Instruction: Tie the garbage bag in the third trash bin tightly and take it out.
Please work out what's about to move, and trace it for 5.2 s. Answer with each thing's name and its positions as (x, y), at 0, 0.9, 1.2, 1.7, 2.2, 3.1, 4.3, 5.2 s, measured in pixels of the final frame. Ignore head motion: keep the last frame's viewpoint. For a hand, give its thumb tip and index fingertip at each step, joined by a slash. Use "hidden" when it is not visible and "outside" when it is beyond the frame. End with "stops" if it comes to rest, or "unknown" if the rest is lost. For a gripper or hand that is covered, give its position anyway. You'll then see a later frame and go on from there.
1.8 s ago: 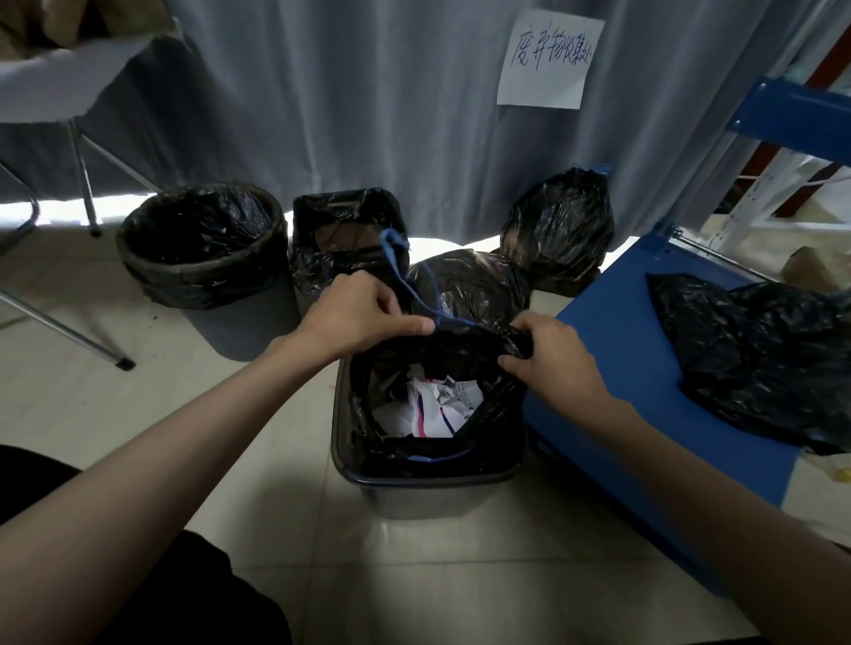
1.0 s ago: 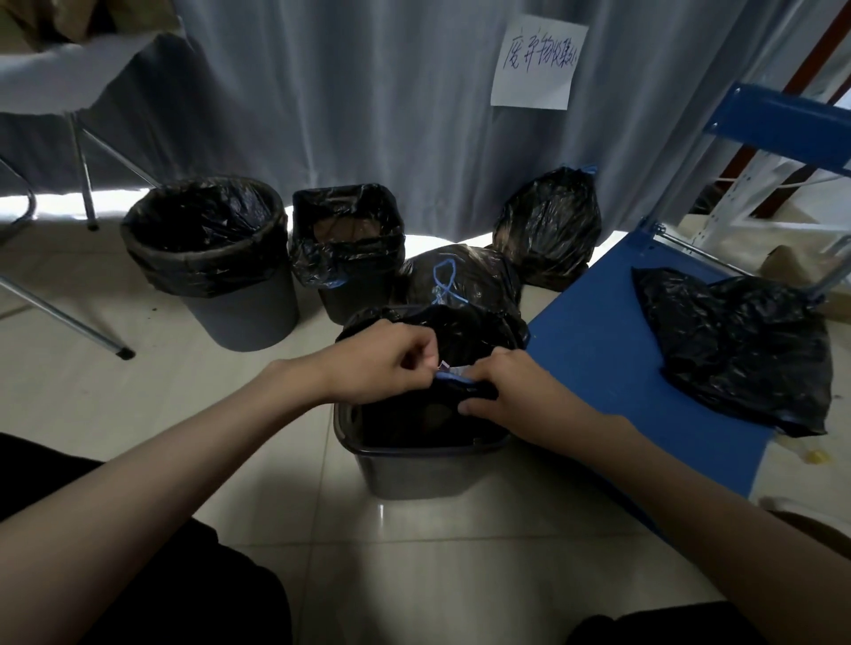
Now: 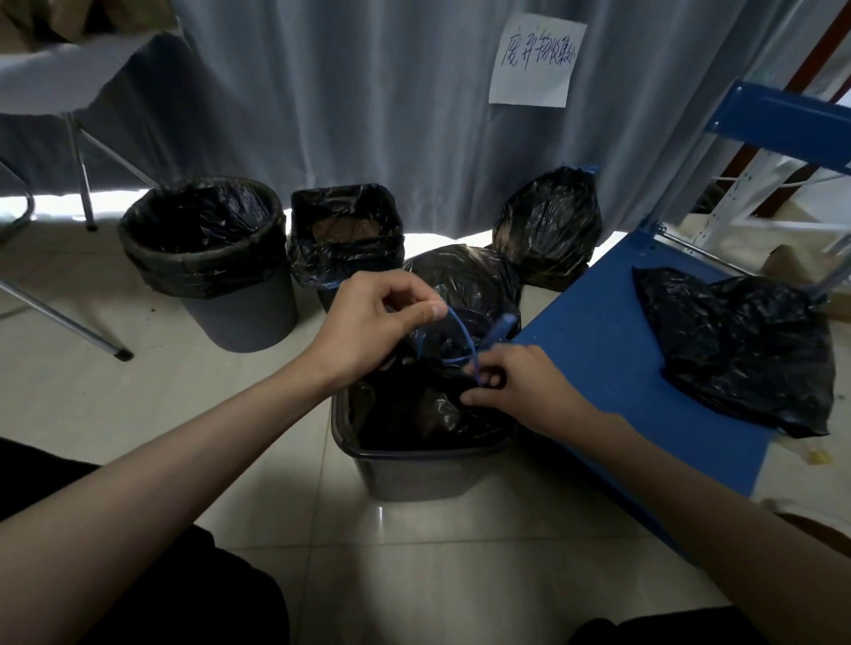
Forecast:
left hand: (443, 308)/(444, 310) (377, 385)/(367, 382) (431, 399)/(423, 368) (442, 345)/(435, 353) (429, 388)/(412, 401) (439, 381)/(421, 397) (436, 283)/(440, 281) (425, 299)/(416, 294)
right hand: (461, 396)/(478, 393) (470, 320)/(464, 323) (461, 312)/(452, 314) (457, 394)/(461, 373) (484, 354)/(475, 369) (442, 346)/(445, 355) (436, 303)/(446, 303) (419, 296)/(421, 307)

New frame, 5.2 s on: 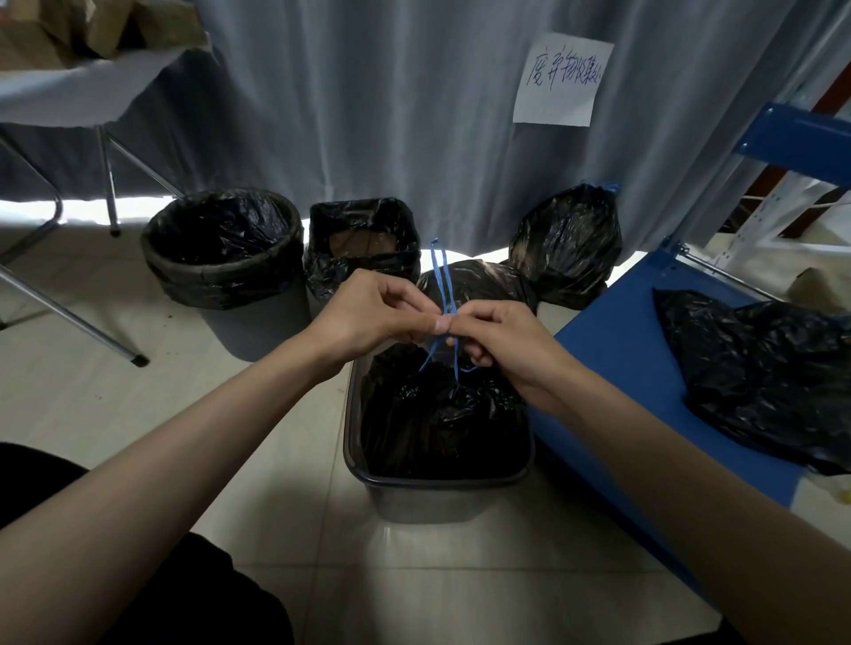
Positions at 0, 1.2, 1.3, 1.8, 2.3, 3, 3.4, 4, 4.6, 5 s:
black garbage bag with blue drawstring: (444, 412) (453, 421) (453, 421) (451, 422) (455, 421) (456, 425) (451, 413) (447, 408) (443, 410) (442, 416)
left hand: (444, 326)/(435, 319) (483, 361)/(464, 351) (483, 360)/(464, 353) (476, 359)/(469, 348) (471, 352)/(432, 336) (478, 357)/(471, 336) (452, 322)/(437, 345) (428, 303)/(421, 327) (397, 311)/(363, 346) (419, 330)/(388, 352)
right hand: (439, 322)/(440, 333) (450, 310)/(452, 323) (448, 311)/(452, 324) (442, 314)/(444, 321) (467, 300)/(470, 317) (469, 341)/(466, 346) (464, 299)/(472, 298) (435, 332)/(441, 346) (516, 318)/(537, 323) (464, 357)/(502, 378)

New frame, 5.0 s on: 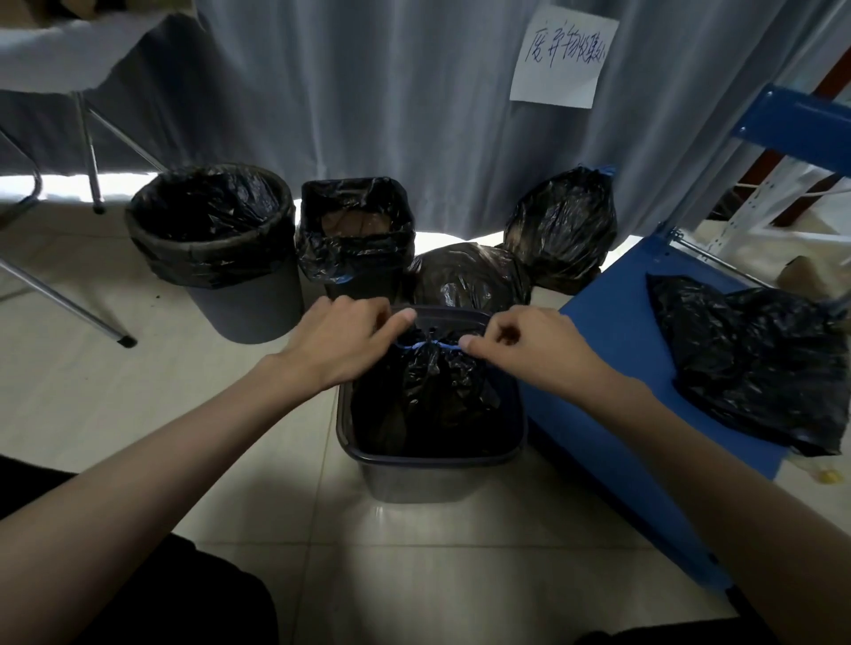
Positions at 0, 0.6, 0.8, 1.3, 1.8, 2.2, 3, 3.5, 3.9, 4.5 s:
left hand: (413, 309)/(382, 331) (395, 363)/(412, 333) (386, 356)/(397, 326) (391, 339)/(384, 350) (440, 346)/(417, 332) (440, 358)/(397, 330) (428, 348)/(404, 333) (441, 389)/(434, 370) (403, 348)/(409, 350) (426, 349)/(427, 339)
right hand: (458, 336)/(497, 357) (477, 365)/(478, 354) (466, 359)/(473, 361) (465, 337)/(465, 356) (455, 329)/(447, 356) (441, 358)/(459, 373) (463, 350)/(496, 377) (447, 330)/(436, 353) (428, 356)/(419, 343) (441, 328)/(434, 343)

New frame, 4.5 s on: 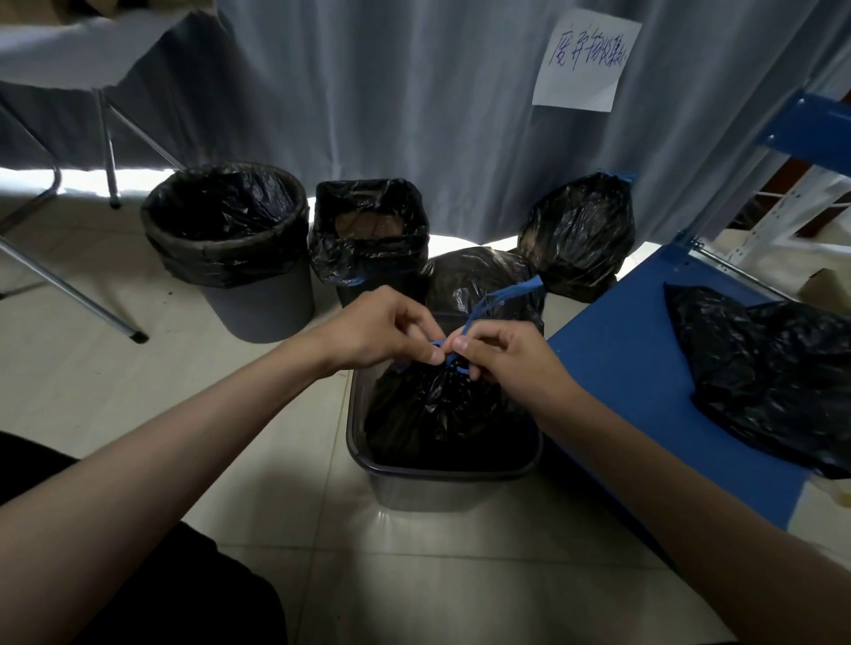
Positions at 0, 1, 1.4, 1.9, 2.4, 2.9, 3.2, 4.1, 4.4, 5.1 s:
black garbage bag with blue drawstring: (447, 412) (447, 417) (447, 418) (463, 424) (455, 418) (455, 422) (454, 419) (454, 419) stops
left hand: (441, 360)/(442, 349) (471, 368)/(448, 362) (477, 359)/(447, 363) (473, 353)/(475, 344) (446, 344)/(450, 349) (454, 345)/(451, 354) (438, 349)/(437, 352) (421, 338)/(418, 343) (422, 343)/(419, 346) (449, 312)/(434, 323)
right hand: (457, 338)/(449, 353) (453, 337)/(453, 339) (475, 316)/(463, 331) (471, 325)/(471, 350) (449, 349)/(463, 347) (451, 356)/(458, 357) (476, 357)/(471, 367) (487, 378)/(485, 388) (472, 350)/(478, 358) (452, 337)/(438, 345)

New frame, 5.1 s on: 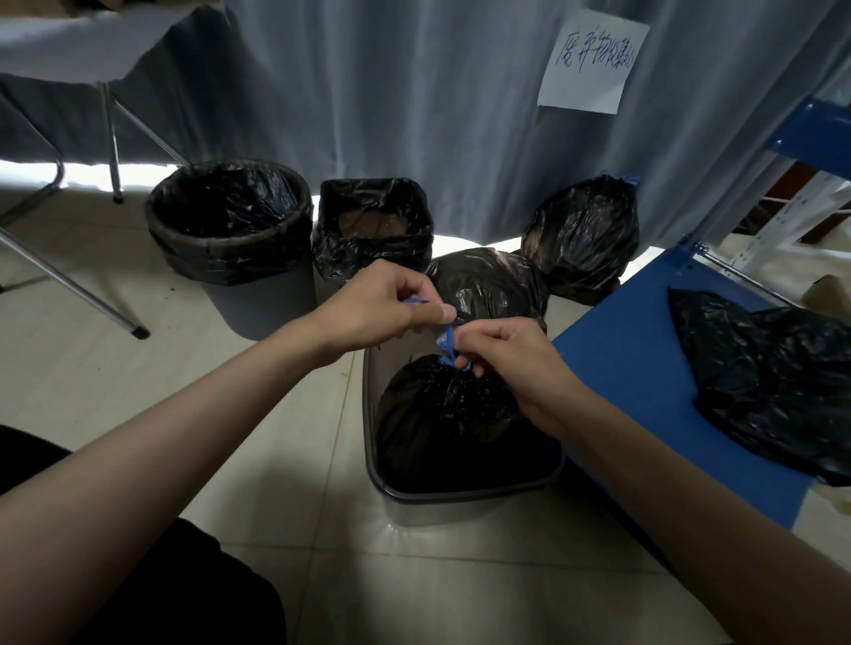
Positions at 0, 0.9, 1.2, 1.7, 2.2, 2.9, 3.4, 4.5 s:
left hand: (455, 313)/(440, 324) (446, 345)/(449, 331) (453, 341)/(458, 330) (459, 368)/(456, 356) (458, 348)/(448, 352) (452, 351)/(447, 353) (455, 347)/(452, 342) (452, 352)/(459, 337)
right hand: (457, 338)/(443, 346) (467, 333)/(457, 332) (466, 335)/(457, 334) (463, 343)/(458, 338) (486, 301)/(507, 300) (456, 354)/(436, 333) (463, 345)/(452, 330) (462, 350)/(478, 337)

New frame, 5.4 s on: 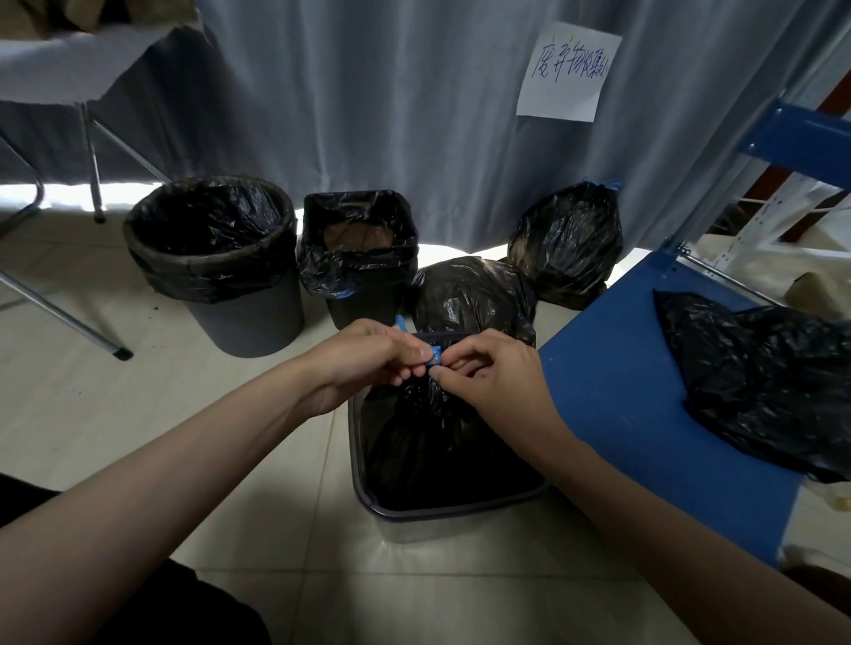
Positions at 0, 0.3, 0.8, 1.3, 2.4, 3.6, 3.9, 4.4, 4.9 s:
black garbage bag with blue drawstring: (441, 439) (441, 438) (441, 435) (442, 436) (442, 437) (450, 421) (452, 408) (473, 354) (535, 211)
left hand: (425, 356)/(436, 363) (429, 358)/(438, 364) (422, 358)/(426, 363) (413, 352)/(417, 359) (427, 362)/(420, 364) (409, 364)/(428, 350) (411, 331)/(428, 324) (444, 181)/(465, 164) outside
right hand: (433, 370)/(441, 363) (436, 365)/(443, 366) (448, 371)/(455, 380) (458, 392)/(465, 398) (439, 394)/(464, 402) (484, 347)/(486, 358) (499, 317)/(493, 321) (547, 181)/(535, 181) (643, 5)/(628, 8)

